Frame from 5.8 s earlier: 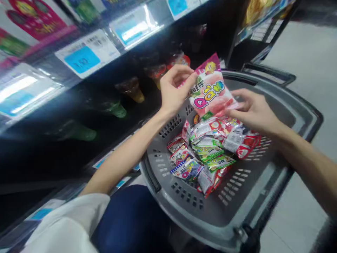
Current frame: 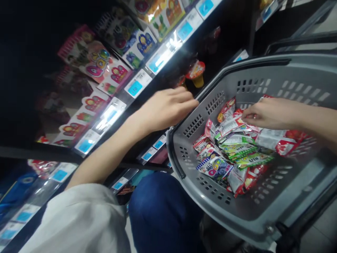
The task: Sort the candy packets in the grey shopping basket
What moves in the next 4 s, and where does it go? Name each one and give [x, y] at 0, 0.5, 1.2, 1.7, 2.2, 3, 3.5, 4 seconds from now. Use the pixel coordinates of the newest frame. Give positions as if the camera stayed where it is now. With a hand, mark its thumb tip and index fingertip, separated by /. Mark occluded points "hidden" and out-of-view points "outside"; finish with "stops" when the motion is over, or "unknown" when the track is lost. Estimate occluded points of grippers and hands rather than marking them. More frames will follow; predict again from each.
pink peach QQ candy packet: [210, 130] [210, 130] [223, 100] [219, 100] [219, 103] [216, 95] [212, 86] [217, 84]
left hand: [187, 110]/[197, 109] [211, 127]/[214, 131] [226, 85]/[231, 84] [217, 84]/[219, 83] [213, 88]/[221, 85] [208, 89]/[214, 81] [205, 88]/[204, 97] [204, 88]/[203, 98]

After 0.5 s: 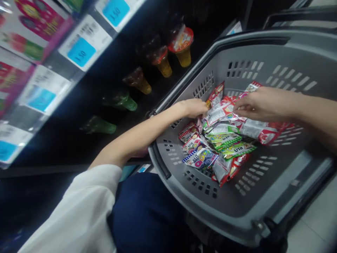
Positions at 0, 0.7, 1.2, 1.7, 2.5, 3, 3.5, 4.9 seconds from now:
pink peach QQ candy packet: [200, 124] [220, 82] [214, 82] [213, 86] [210, 75] [208, 58] [214, 57] [204, 61]
left hand: [198, 116]/[201, 120] [225, 59]/[229, 60] [211, 58]/[213, 58] [206, 64]/[215, 61] [199, 65]/[206, 56] [198, 61]/[193, 77] [197, 60]/[193, 78] [194, 50]/[194, 61]
right hand: [238, 113]/[242, 116] [225, 118]/[225, 107] [225, 116]/[226, 98] [226, 117]/[226, 101] [227, 102]/[233, 89] [253, 81]/[255, 87] [256, 90]/[262, 98] [252, 87]/[249, 94]

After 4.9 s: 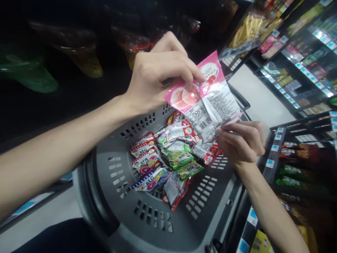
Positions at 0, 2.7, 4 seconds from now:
right hand: [219, 129]/[215, 132] [204, 133]/[195, 134] [204, 136]/[196, 137]

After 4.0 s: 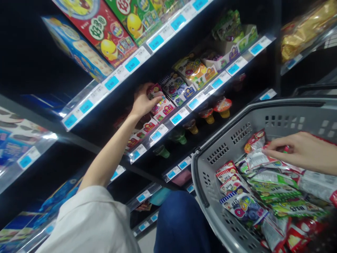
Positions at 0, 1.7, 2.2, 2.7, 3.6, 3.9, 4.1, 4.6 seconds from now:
blue blueberry QQ candy packet: [244, 208] [244, 208] [238, 206] [261, 157] [265, 126] [266, 128] [266, 128] [268, 130]
left hand: [163, 98]/[155, 85] [247, 193]/[250, 194] [242, 199]/[255, 200] [255, 150]/[269, 143] [253, 119]/[250, 116] stops

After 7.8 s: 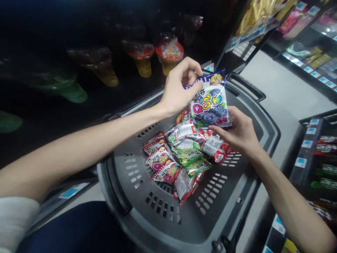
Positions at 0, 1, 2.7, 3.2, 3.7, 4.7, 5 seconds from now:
left hand: [210, 81]/[200, 76] [209, 103]/[201, 100] unknown
right hand: [209, 126]/[214, 112] [215, 121]/[213, 112] [212, 128]/[207, 127] [212, 128]/[206, 126] [210, 130]/[206, 127] [212, 132]/[206, 129] [212, 133]/[206, 130]

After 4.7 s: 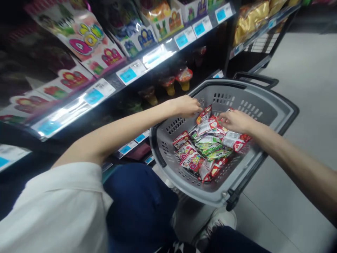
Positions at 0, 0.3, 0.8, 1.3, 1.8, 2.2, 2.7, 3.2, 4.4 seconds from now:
red and white QQ candy packet: [207, 126] [207, 126] [211, 124] [218, 98] [217, 104] [216, 107] [217, 106] [219, 107] [214, 108]
left hand: [194, 115]/[198, 116] [212, 130]/[219, 126] [210, 128]/[214, 127] [218, 94]/[222, 88] [225, 99]/[225, 95] [222, 100]/[227, 97] [225, 98]/[229, 97] [226, 98]/[228, 99] [227, 101]/[222, 102]

